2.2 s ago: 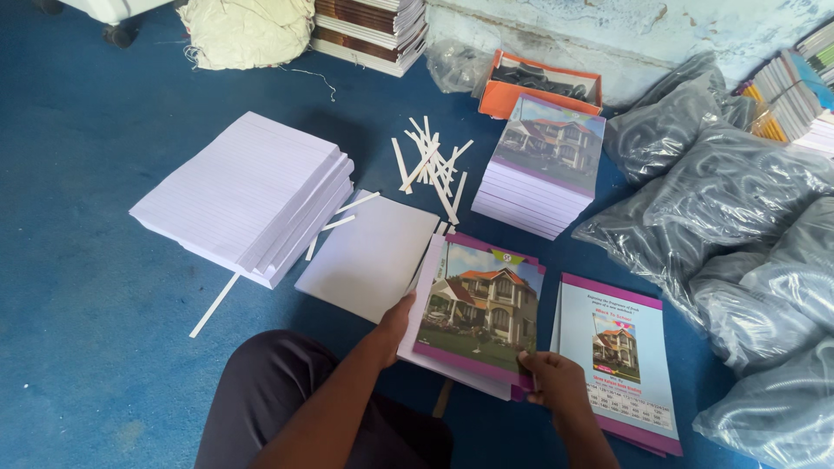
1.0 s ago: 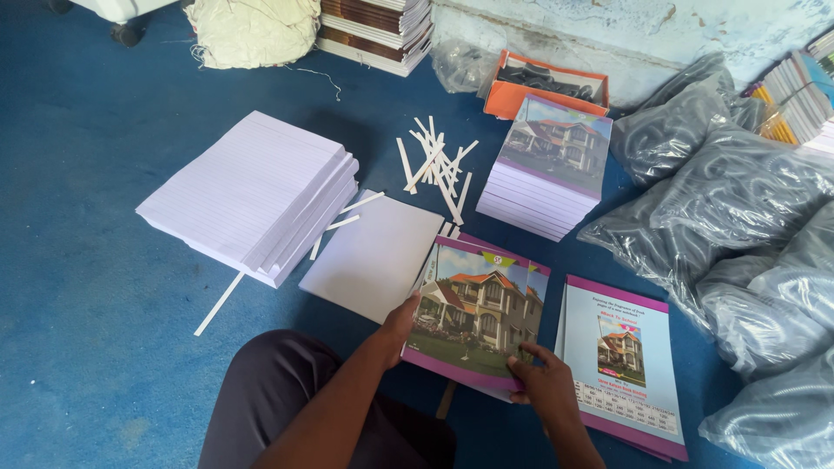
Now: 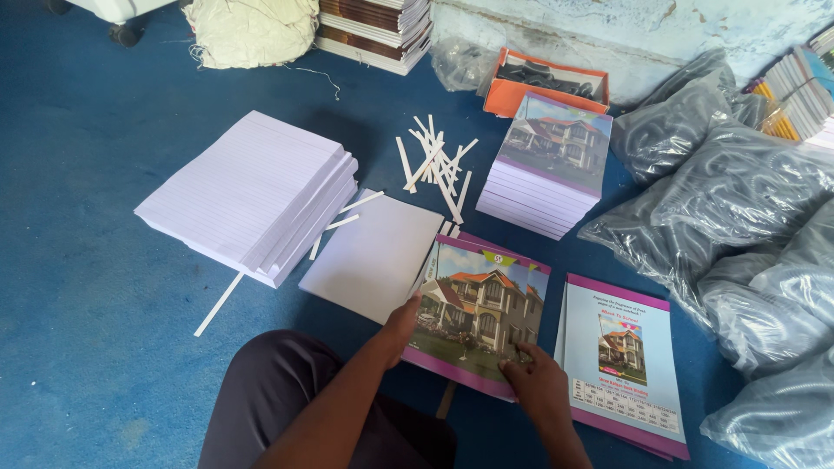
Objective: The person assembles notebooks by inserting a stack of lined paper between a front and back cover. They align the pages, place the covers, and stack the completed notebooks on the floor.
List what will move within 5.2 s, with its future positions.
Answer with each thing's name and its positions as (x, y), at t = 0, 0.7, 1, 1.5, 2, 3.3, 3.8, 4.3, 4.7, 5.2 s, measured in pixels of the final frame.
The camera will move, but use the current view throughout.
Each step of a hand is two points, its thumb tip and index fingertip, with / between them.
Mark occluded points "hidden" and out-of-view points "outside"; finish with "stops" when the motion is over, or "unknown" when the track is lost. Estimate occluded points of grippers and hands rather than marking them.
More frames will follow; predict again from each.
notebook front cover with house picture: (470, 315) (469, 315) (469, 314) (469, 311) (469, 310) (449, 306) (448, 295) (421, 246) (417, 240) (471, 269)
light blue back cover with white reverse: (623, 362) (623, 362) (623, 362) (620, 360) (615, 356) (541, 316) (528, 329) (544, 325) (526, 330) (509, 356)
left hand: (418, 294)/(411, 305) (440, 322)/(432, 306) (440, 321)/(433, 303) (441, 319)/(433, 301) (441, 319)/(435, 301) (439, 319)/(435, 301) (436, 315)/(430, 292) (396, 274)/(392, 253) (394, 268)/(389, 250) (438, 293)/(436, 273)
right hand: (502, 362)/(520, 345) (501, 362)/(516, 346) (543, 352)/(572, 334) (550, 367)/(582, 362) (583, 367)/(585, 373) (587, 333)/(581, 330) (577, 347)/(573, 347) (587, 347)/(583, 340) (576, 352)/(571, 353) (563, 341)/(540, 343)

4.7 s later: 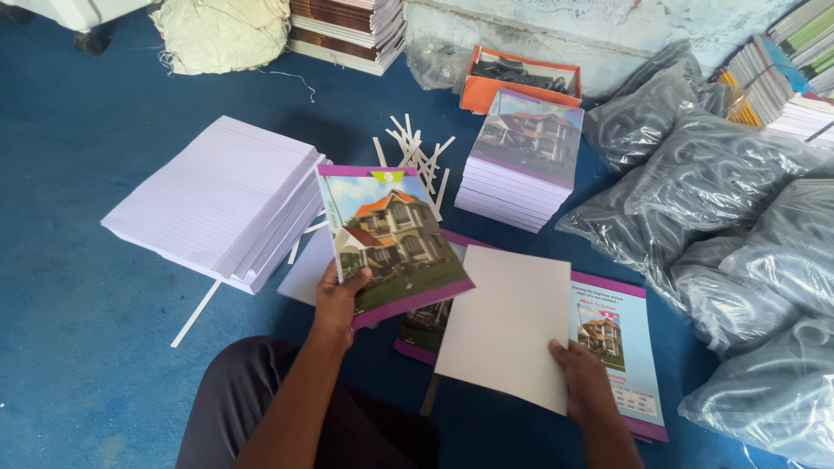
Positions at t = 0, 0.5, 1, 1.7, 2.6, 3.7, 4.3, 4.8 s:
notebook front cover with house picture: (391, 242) (447, 268) (473, 304) (473, 307) (475, 316) stops
light blue back cover with white reverse: (506, 326) (490, 352) (475, 388) (476, 388) hidden hidden hidden hidden
translucent plastic sheet: (310, 267) (310, 267) (310, 267) (310, 267) (310, 267) (364, 265) (381, 272) (391, 272)
left hand: (368, 271)/(364, 253) (414, 293)/(412, 274) (438, 321)/(431, 301) (442, 322)/(437, 303) (445, 321)/(438, 313) (372, 346)/(371, 309) (379, 349)/(380, 311) (376, 303)/(374, 306)
right hand: (555, 344)/(551, 345) (542, 334)/(520, 338) (544, 326)/(519, 334) (538, 324)/(517, 333) (498, 347)/(513, 332) (498, 349)/(514, 330) (499, 351)/(516, 331) (501, 352)/(521, 334)

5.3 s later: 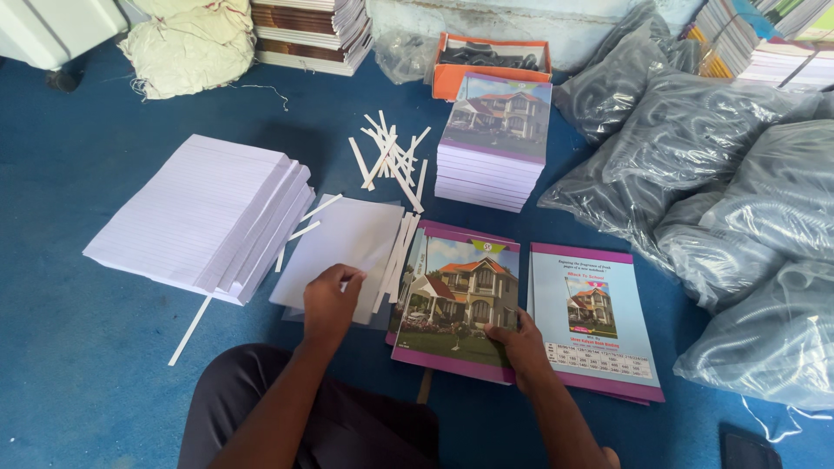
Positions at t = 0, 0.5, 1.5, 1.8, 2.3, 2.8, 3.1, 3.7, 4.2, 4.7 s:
translucent plastic sheet: (341, 257) (422, 281) (457, 304) (457, 303) (458, 303) (459, 302) stops
left hand: (360, 274)/(357, 276) (440, 320)/(432, 321) (442, 327)/(448, 320) (384, 300)/(374, 286) (370, 293)/(367, 283) (407, 317)/(397, 295) (408, 321)/(402, 294) (412, 328)/(402, 291) stops

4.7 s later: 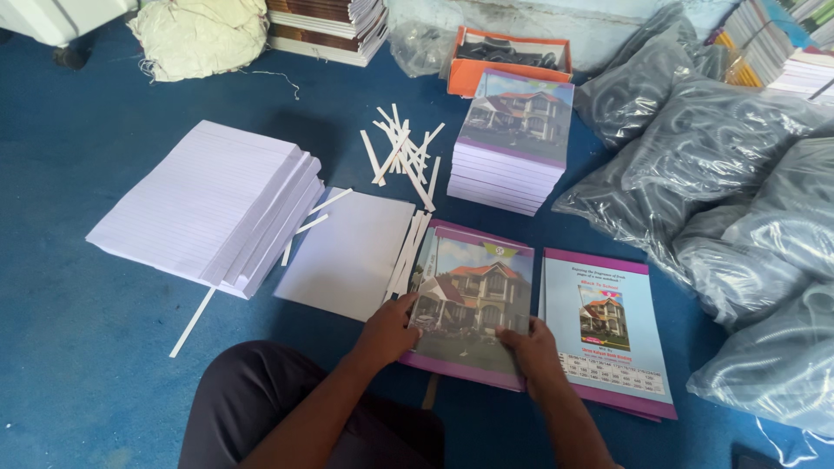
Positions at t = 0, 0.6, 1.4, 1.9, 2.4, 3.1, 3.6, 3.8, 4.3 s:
notebook front cover with house picture: (472, 305) (481, 274) (467, 280) (483, 279) stops
bundle of lined pages: hidden (485, 223) (464, 251) (483, 249) (484, 242) stops
translucent plastic sheet: (472, 305) (481, 274) (467, 280) (483, 279) stops
left hand: (420, 334)/(414, 292) (430, 236)/(408, 191) (403, 269)/(403, 249) (407, 270)/(406, 236) (411, 262)/(406, 246) (408, 264)/(401, 234) (411, 263)/(406, 237) stops
right hand: (497, 332)/(517, 325) (506, 282)/(501, 246) (514, 282)/(518, 251) (550, 286)/(560, 252) (539, 292)/(539, 281) (541, 289)/(555, 267) (523, 289)/(539, 276) stops

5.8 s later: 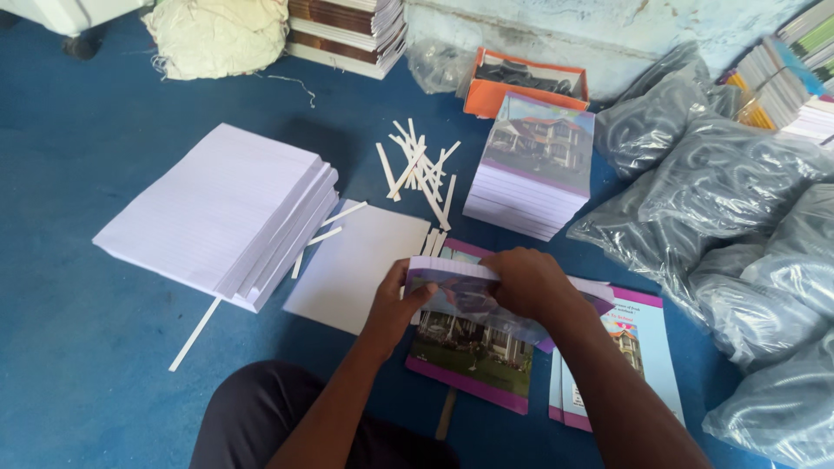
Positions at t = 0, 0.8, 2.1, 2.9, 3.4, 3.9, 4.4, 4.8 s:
notebook front cover with house picture: (489, 305) (516, 282) (529, 281) (531, 283) (520, 283) (519, 286) (519, 282) (515, 277)
bundle of lined pages: (476, 271) (516, 203) (545, 233) (546, 235) (537, 236) (535, 239) (535, 233) (533, 220)
translucent plastic sheet: (489, 305) (516, 282) (529, 281) (531, 283) (520, 283) (519, 286) (519, 282) (515, 277)
left hand: (435, 286)/(428, 266) (471, 272)/(467, 249) (478, 281)/(467, 259) (471, 283)/(459, 260) (464, 290)/(440, 266) (460, 289)/(455, 274) (457, 289)/(447, 279) (459, 286)/(448, 276)
right hand: (492, 292)/(485, 277) (546, 288)/(544, 276) (542, 297)/(556, 287) (539, 302)/(553, 287) (545, 308)/(549, 294) (547, 323)/(545, 314) stops

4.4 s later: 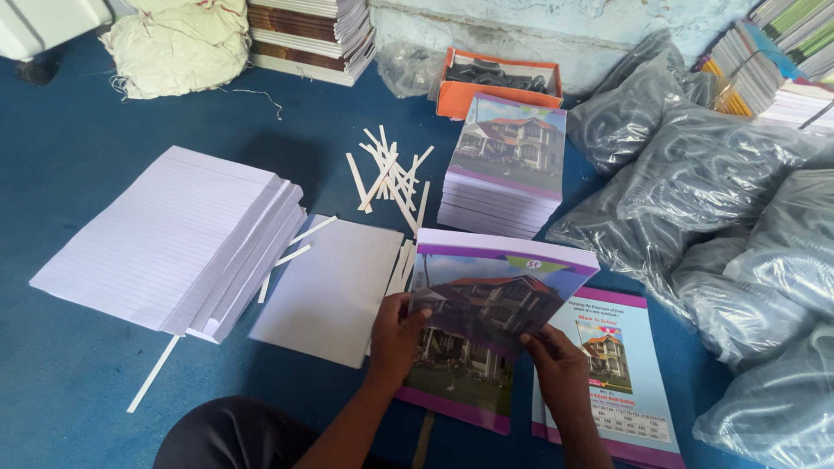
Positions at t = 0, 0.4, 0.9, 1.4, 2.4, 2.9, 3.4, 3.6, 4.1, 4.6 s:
notebook front cover with house picture: (494, 297) (489, 292) (505, 241) (516, 155) (509, 123) (507, 131) stops
translucent plastic sheet: (494, 297) (489, 292) (505, 241) (516, 155) (509, 123) (507, 131) stops
left hand: (427, 309)/(417, 298) (428, 307)/(418, 295) (438, 266)/(417, 273) (460, 166)/(450, 171) (472, 124)/(463, 128) (470, 131)/(462, 136) (470, 131)/(461, 137) (469, 130)/(458, 135) (470, 132)/(461, 137) (468, 140)/(452, 135)
right hand: (525, 339)/(528, 326) (526, 339)/(528, 325) (547, 306)/(545, 296) (575, 201)/(567, 203) (557, 149)/(555, 156) (552, 154)/(550, 161) (552, 155)/(559, 151) (552, 153)/(555, 154) (551, 155)/(555, 154) (549, 159)/(552, 166)

